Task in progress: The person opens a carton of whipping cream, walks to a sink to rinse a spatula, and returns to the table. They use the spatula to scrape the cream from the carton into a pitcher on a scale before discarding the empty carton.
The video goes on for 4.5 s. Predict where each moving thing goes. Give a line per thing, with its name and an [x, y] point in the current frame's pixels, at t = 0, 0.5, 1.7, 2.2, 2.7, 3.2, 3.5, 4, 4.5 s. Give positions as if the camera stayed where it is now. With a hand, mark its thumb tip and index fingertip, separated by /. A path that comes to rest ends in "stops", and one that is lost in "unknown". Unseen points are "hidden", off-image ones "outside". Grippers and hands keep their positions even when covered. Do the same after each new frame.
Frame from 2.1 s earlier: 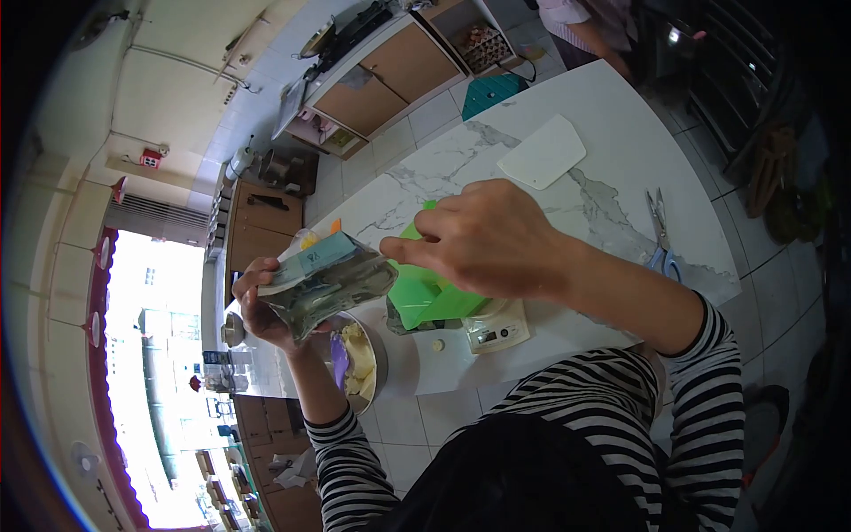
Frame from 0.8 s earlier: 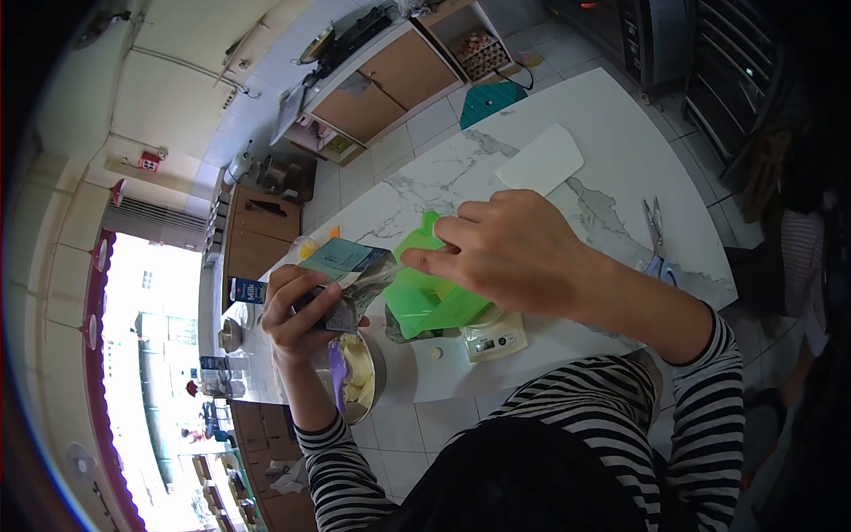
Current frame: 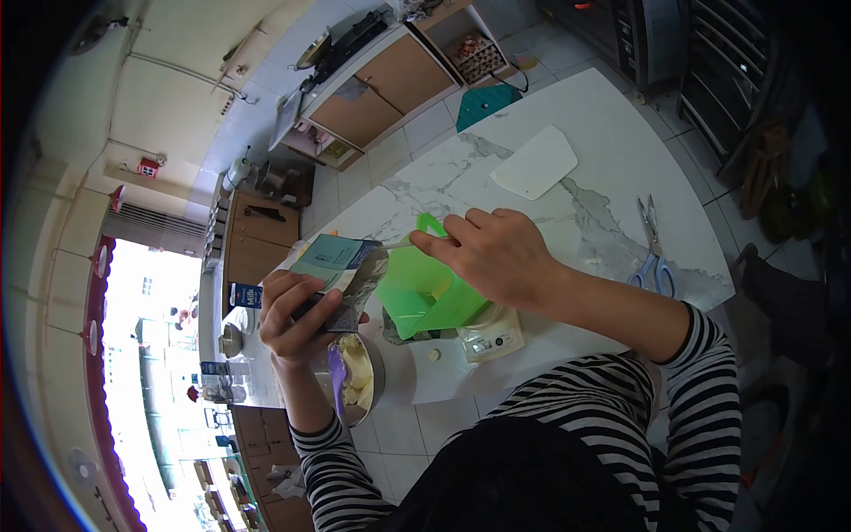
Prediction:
cut blue cream carton half with spout: [335, 279] [339, 287] [335, 279] [336, 283] [337, 283] [331, 281] [330, 281] [343, 294] [332, 286]
clear spatula with blue pattern: [395, 246] [400, 256] [402, 248] [410, 256] [415, 260] [398, 263] [388, 252] [408, 265] [414, 257]
left hand: [365, 313]/[339, 293] [361, 308]/[351, 306] [351, 300]/[349, 289] [351, 302]/[354, 295] [351, 307]/[352, 289] [341, 306]/[337, 281] [345, 305]/[336, 286] [352, 314]/[351, 314] [339, 302]/[321, 282]
right hand: [451, 254]/[422, 236] [456, 251]/[436, 246] [480, 252]/[455, 238] [470, 250]/[456, 247] [499, 236]/[468, 232] [473, 265]/[445, 247] [463, 256]/[436, 239] [471, 249]/[456, 250] [491, 240]/[465, 233]

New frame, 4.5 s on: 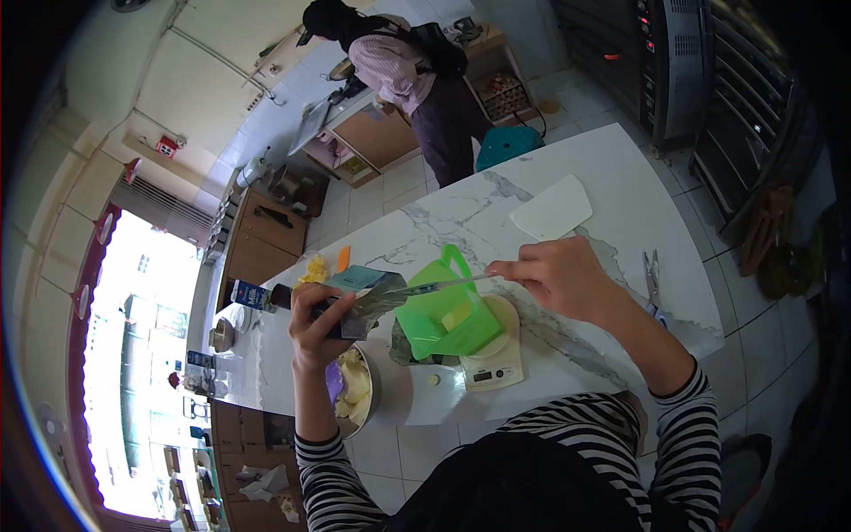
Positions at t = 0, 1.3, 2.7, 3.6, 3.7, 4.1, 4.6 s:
clear spatula with blue pattern: [445, 283] [421, 273] hidden [439, 284] [438, 286] [447, 286] [439, 290]
left hand: [365, 315]/[355, 294] [378, 322]/[382, 311] unknown
right hand: [517, 277]/[495, 268] [489, 275]/[461, 265] unknown

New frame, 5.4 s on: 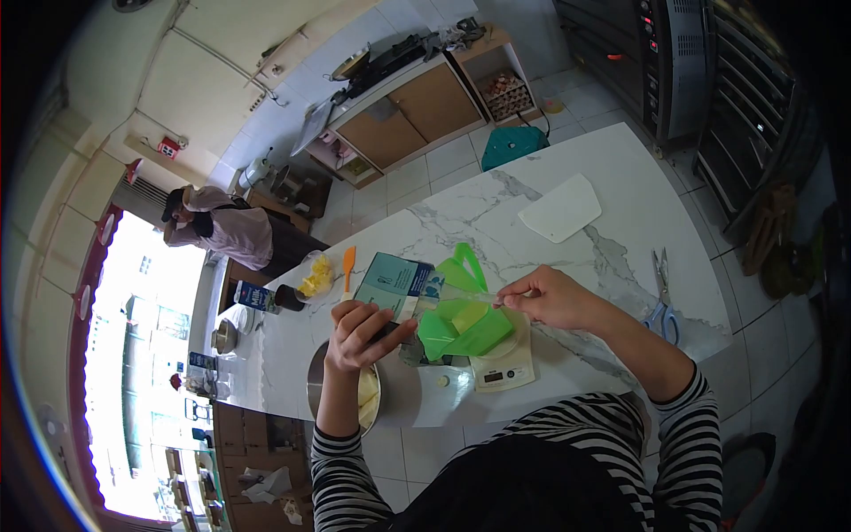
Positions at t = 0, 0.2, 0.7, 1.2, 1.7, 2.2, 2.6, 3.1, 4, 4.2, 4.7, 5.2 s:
cut blue cream carton half with spout: [394, 293] [395, 289] [396, 286] [382, 288] [387, 284] [380, 285] [376, 287] [385, 288] [401, 298] [402, 296] [386, 293] [397, 293]
clear spatula with blue pattern: [461, 294] [451, 301] [460, 304] [470, 282] [441, 291] [492, 294] [487, 297] [463, 275] [488, 294] [484, 295] [500, 293] [463, 295]
left hand: [406, 320]/[413, 321] [408, 315]/[414, 312] [392, 306]/[401, 299] [381, 301]/[381, 273] [381, 295]/[371, 281] [373, 294]/[358, 286] [375, 302]/[371, 299] [389, 310]/[390, 308] [401, 327]/[403, 338] [408, 332]/[411, 338] [386, 313]/[383, 318] [394, 308]/[373, 313]
right hand: [506, 302]/[497, 301] [497, 304]/[489, 301] [513, 300]/[497, 293] [530, 292]/[512, 277] [508, 305]/[482, 285] [558, 299]/[530, 284] [543, 304]/[530, 296] [525, 286]/[504, 270] [544, 301]/[529, 293] [540, 312]/[523, 300] [561, 309]/[541, 295] [533, 307]/[510, 290]

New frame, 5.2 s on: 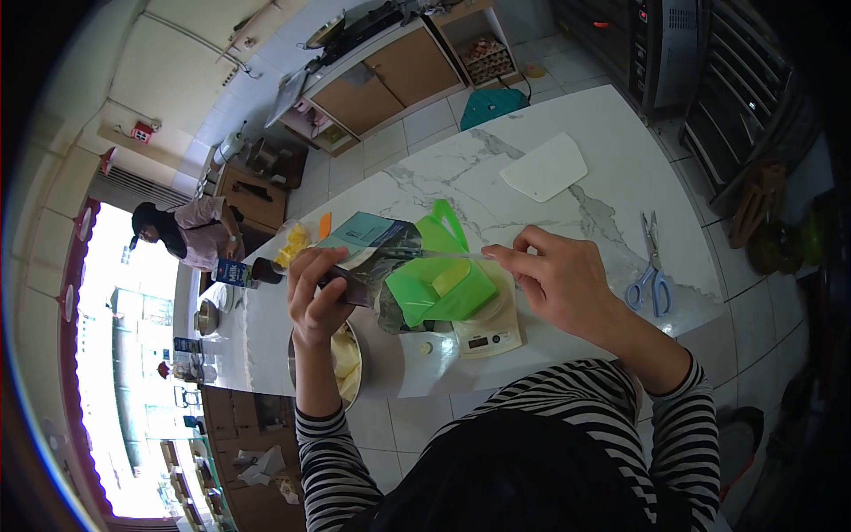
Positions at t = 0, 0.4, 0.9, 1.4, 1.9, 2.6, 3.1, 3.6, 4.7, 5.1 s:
cut blue cream carton half with spout: [368, 254] [365, 252] [366, 259] [363, 253] [339, 253] [329, 259] [335, 288] [336, 279] [364, 363] [423, 389]
clear spatula with blue pattern: [441, 254] [429, 242] [442, 247] [439, 270] [419, 230] [468, 248] [458, 257] [476, 257] [456, 250] [565, 243]
left hand: [367, 271]/[342, 277] [382, 273]/[339, 274] [370, 305]/[359, 330] [369, 280]/[347, 306] [369, 256]/[284, 239] [357, 263]/[269, 263] [356, 302]/[358, 321] [355, 302]/[364, 300] [350, 381]/[361, 360] [414, 397]/[430, 379]
right hand: [520, 266]/[494, 247] [494, 267]/[473, 238] [499, 252]/[484, 245] [503, 269]/[487, 262] [490, 258]/[471, 239] [533, 260]/[507, 244] [520, 258]/[497, 248] [539, 262]/[517, 250] [538, 280]/[511, 269] [626, 282]/[600, 274]

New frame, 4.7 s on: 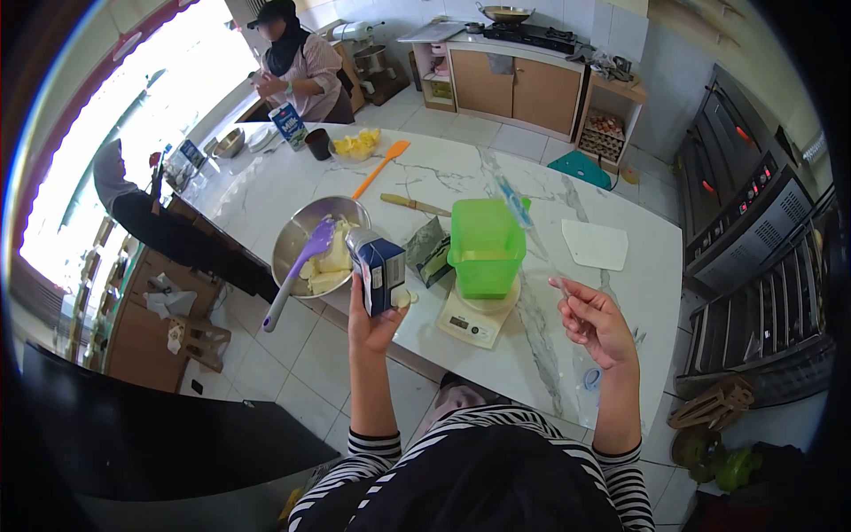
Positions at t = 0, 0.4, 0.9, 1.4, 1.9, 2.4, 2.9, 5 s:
cut blue cream carton half with spout: [376, 267] [400, 324] [425, 342] [404, 357] [363, 334] [381, 322] hidden hidden
clear spatula with blue pattern: [532, 237] [594, 292] [635, 359] [585, 347] [562, 344] [577, 334] hidden hidden
left hand: [353, 272]/[376, 263] [388, 326]/[412, 321] [414, 352]/[425, 343] [387, 368]/[397, 357] [342, 341]/[352, 338] [360, 322]/[369, 325] unknown
right hand: [572, 298]/[555, 279] [617, 348]/[600, 332] [634, 395]/[628, 387] [589, 381]/[585, 380] [548, 374]/[558, 372] [549, 367]/[561, 364] unknown

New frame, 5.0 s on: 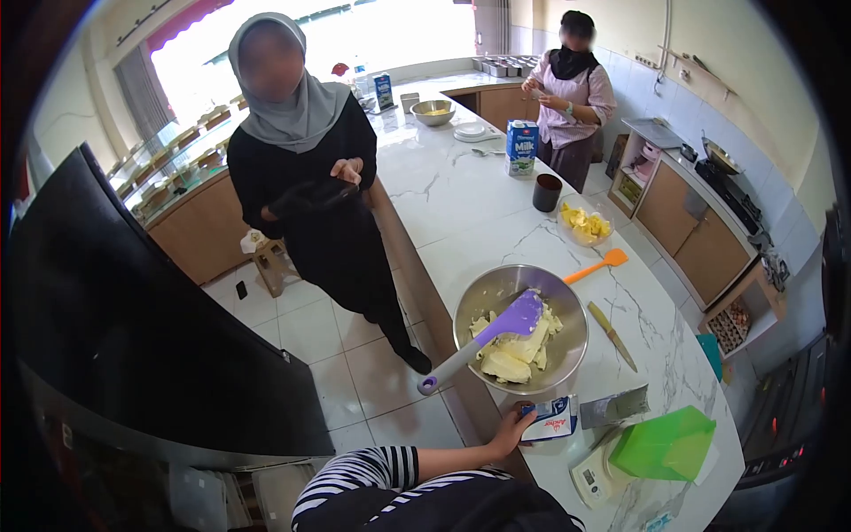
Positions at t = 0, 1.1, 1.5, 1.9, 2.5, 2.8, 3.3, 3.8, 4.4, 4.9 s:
cut blue cream carton half with spout: hidden [535, 429] [535, 445] [507, 467] [501, 447] [518, 447] [526, 447] [501, 472] [564, 485] [623, 529]
cut foil-lined carton bottom half: [614, 406] [614, 406] [614, 406] [614, 406] [614, 406] [616, 395] [609, 387] [616, 494] [602, 528] outside

